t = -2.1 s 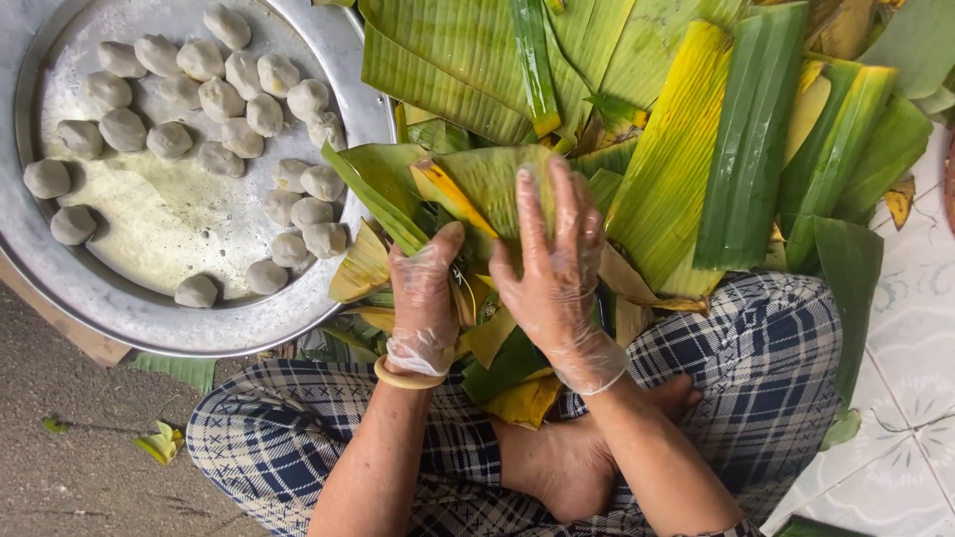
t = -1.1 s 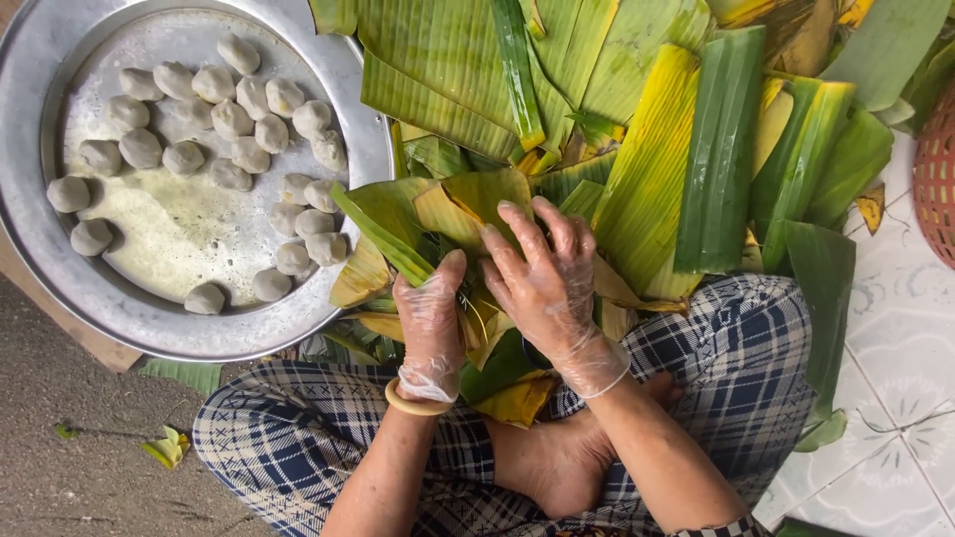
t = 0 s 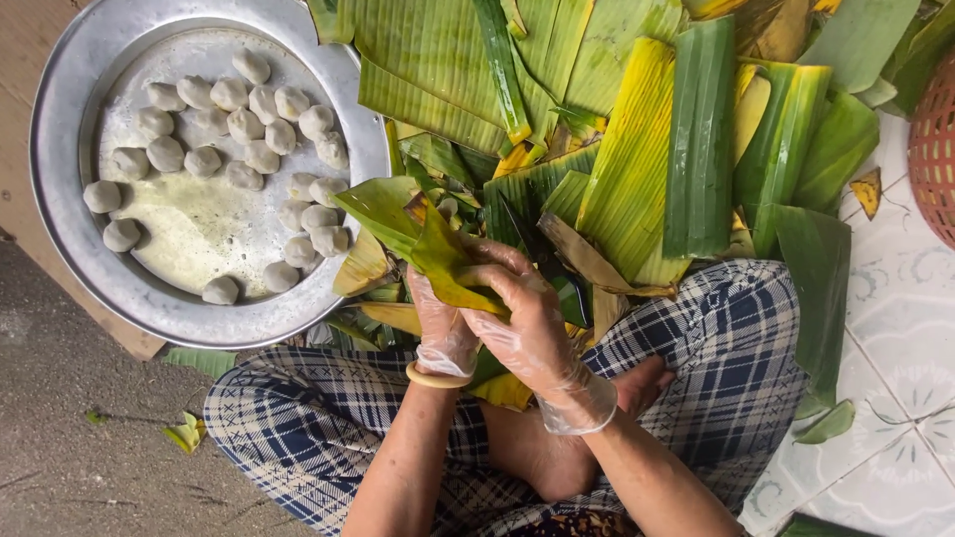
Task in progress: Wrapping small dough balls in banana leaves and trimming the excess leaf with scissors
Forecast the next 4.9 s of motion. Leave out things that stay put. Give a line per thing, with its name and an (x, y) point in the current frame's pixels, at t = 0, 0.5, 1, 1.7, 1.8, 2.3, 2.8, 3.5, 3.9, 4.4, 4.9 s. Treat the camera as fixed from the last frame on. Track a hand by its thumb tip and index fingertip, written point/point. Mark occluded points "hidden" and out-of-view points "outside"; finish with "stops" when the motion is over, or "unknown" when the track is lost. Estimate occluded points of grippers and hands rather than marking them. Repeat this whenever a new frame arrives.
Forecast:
banana leaf parcel: (425, 242) (440, 237) (440, 250) (436, 260) (438, 263) (449, 268) (430, 267) (432, 266) (412, 280) (414, 277) (409, 283)
left hand: (438, 244)/(439, 228) (429, 233)/(439, 214) (453, 267)/(450, 220) (468, 265)/(447, 230) (477, 275)/(441, 223) (477, 280)/(464, 237) (454, 266)/(431, 228) (460, 282)/(453, 226) (426, 252)/(425, 249) (451, 259)/(450, 255) (425, 259)/(424, 259)
right hand: (459, 298)/(455, 269) (469, 279)/(469, 242) (480, 295)/(460, 255) (472, 297)/(464, 259) (469, 291)/(462, 260) (494, 306)/(462, 268) (476, 309)/(466, 248) (501, 309)/(484, 269) (486, 308)/(481, 285) (485, 340)/(491, 304) (489, 309)/(481, 293)

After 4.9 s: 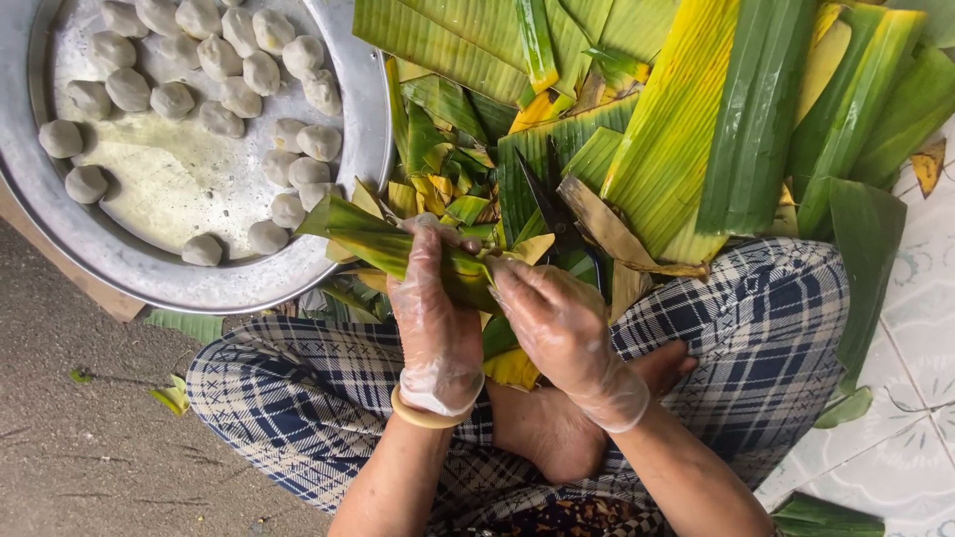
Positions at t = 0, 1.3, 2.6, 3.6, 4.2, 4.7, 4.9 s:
banana leaf parcel: (406, 254) (406, 260) (434, 270) (499, 304) (492, 304) stops
left hand: (426, 227)/(424, 225) (461, 253)/(453, 231) (530, 300)/(482, 263) (493, 328)/(479, 295) (516, 317)/(507, 301) (512, 314)/(510, 256) (490, 300)/(489, 243)
right hand: (498, 285)/(490, 268) (481, 318)/(465, 284) (487, 319)/(474, 276) (542, 325)/(526, 307) (510, 311)/(507, 294) (519, 289)/(516, 281) (504, 292)/(497, 276)

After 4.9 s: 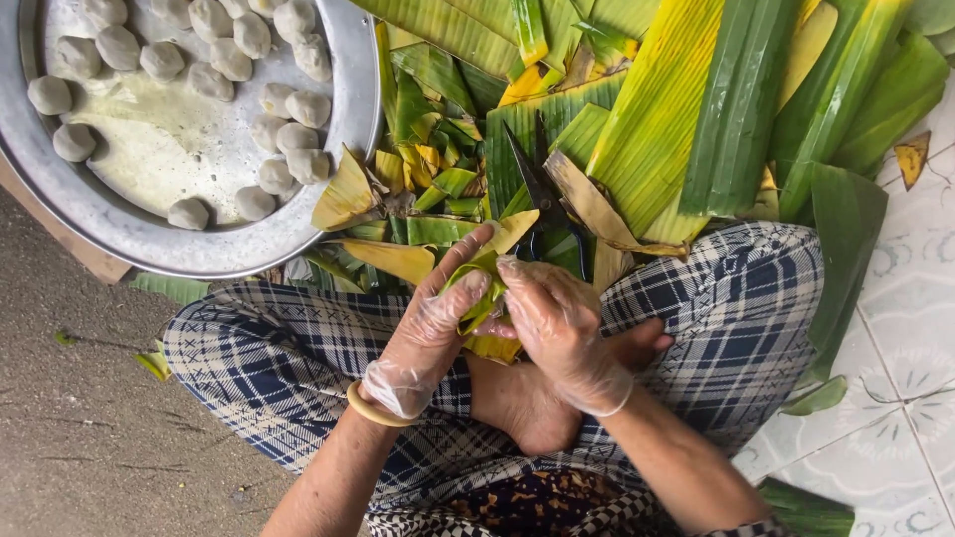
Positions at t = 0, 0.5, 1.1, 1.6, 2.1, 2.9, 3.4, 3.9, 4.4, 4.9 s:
banana leaf parcel: (480, 291) (460, 271) (476, 274) (462, 284) (457, 290) (388, 246) (350, 203) (396, 204) (416, 217) (428, 226)
blue-handled scissors: (543, 203) (543, 203) (543, 203) (543, 203) (543, 203) (554, 219) (531, 288) (484, 310) (484, 308) (496, 309)
left hand: (481, 284)/(483, 231) (448, 253)/(458, 210) (485, 302)/(466, 232) (480, 308)/(425, 248) (474, 319)/(448, 259) (356, 274)/(356, 223) (332, 242)/(323, 181) (381, 241)/(364, 183) (400, 253)/(385, 198) (413, 258)/(406, 204)
right hand: (496, 280)/(489, 263) (468, 304)/(467, 256) (492, 301)/(483, 246) (493, 300)/(484, 264) (487, 286)/(469, 260) (556, 277)/(581, 233) (494, 361)/(500, 319) (496, 400)/(471, 318) (493, 388)/(468, 329) (513, 350)/(495, 340)

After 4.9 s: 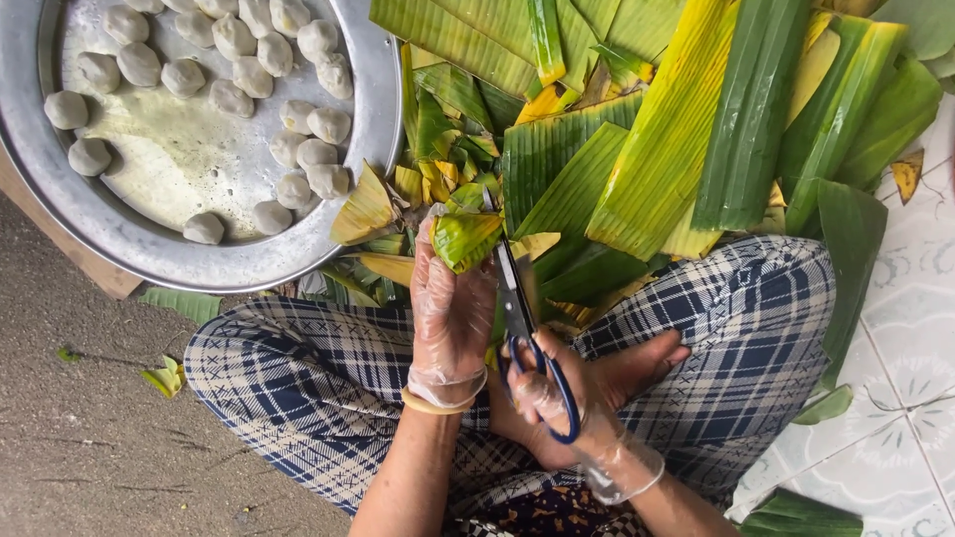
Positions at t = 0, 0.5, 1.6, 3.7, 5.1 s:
banana leaf parcel: (464, 239) (517, 280) (718, 238) (716, 221) (558, 243)
blue-handled scissors: (519, 321) (559, 211) stops
dried tan leaf strip: (615, 222) (615, 222) (629, 254) (573, 269) (529, 241)
left hand: (450, 271)/(442, 217) (530, 303)/(509, 251) (607, 290)/(585, 283) (648, 434)/(701, 359) (524, 300)/(527, 291)
right hand: (538, 361)/(517, 351) (531, 315)/(543, 243) (738, 267)/(744, 220) (746, 245)/(740, 216) (567, 265)/(571, 231)

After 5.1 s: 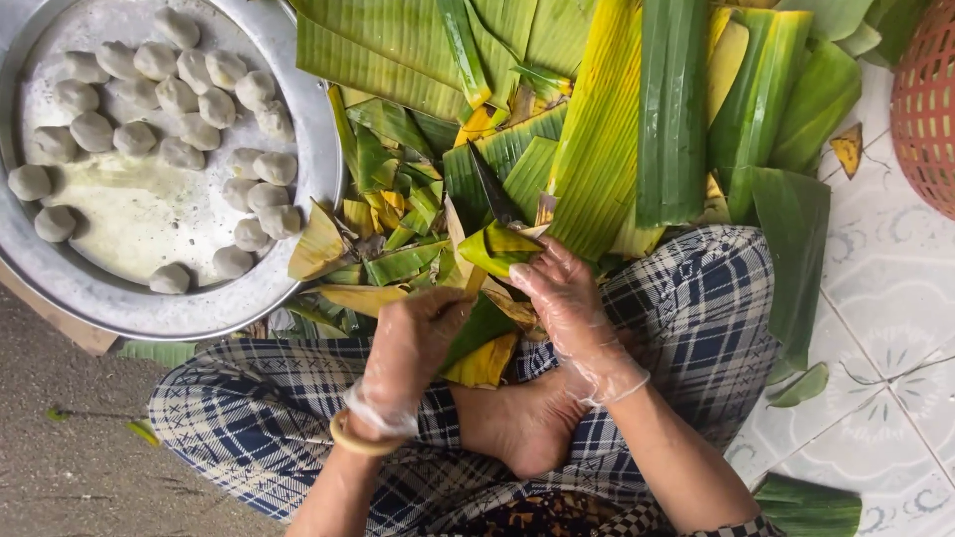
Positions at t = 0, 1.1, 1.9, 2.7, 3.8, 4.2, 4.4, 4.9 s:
banana leaf parcel: (500, 251) (468, 282) (470, 291) (497, 324) (495, 340) (479, 308) (489, 295) (482, 299)
dried tan leaf strip: (463, 254) (438, 232) stops
left hand: (471, 311)/(474, 301) (464, 292)/(451, 254) (465, 291)/(462, 258) (507, 352)/(506, 290) (490, 332)/(517, 259) (469, 293)/(480, 250) (466, 288)/(488, 252) (488, 329)/(484, 267)
right hand: (509, 271)/(513, 237) (477, 304)/(480, 256) (461, 307)/(466, 264) (520, 328)/(491, 289) (527, 325)/(506, 288) (488, 330)/(482, 268) (500, 329)/(496, 272) (519, 301)/(501, 272)

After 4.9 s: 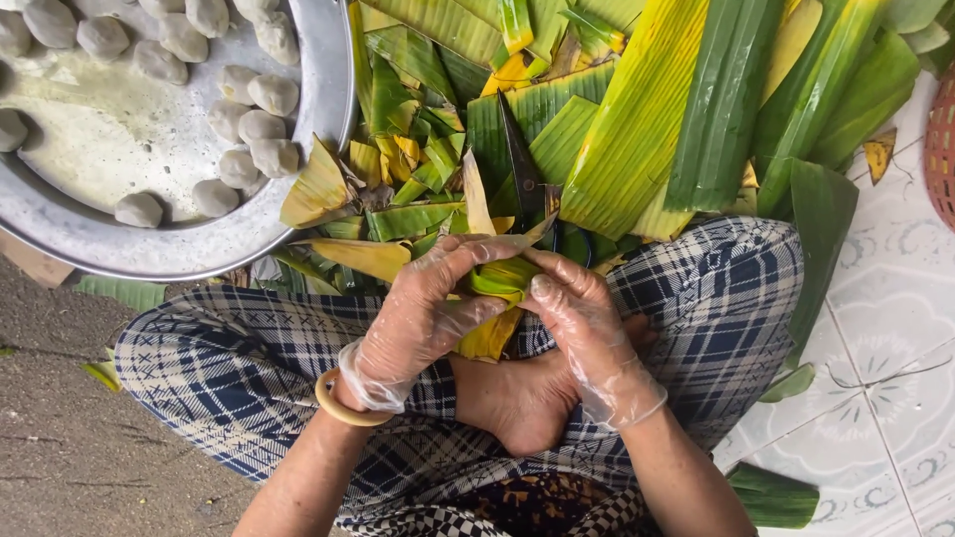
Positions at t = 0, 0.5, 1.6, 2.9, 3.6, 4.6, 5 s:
banana leaf parcel: (503, 277) (506, 251) (479, 277) (476, 285) (463, 266) (475, 261) (485, 257)
left hand: (512, 310)/(516, 244) (496, 274)/(484, 235) (432, 272)/(488, 230) (429, 251)/(454, 253) (437, 231)/(434, 230) (504, 295)/(487, 224) (534, 293)/(505, 251)
right hand: (538, 282)/(519, 249) (517, 269)/(518, 230) (512, 287)/(489, 269) (498, 298)/(504, 268) (487, 301)/(492, 284) (504, 301)/(513, 242) (494, 319)/(493, 283)

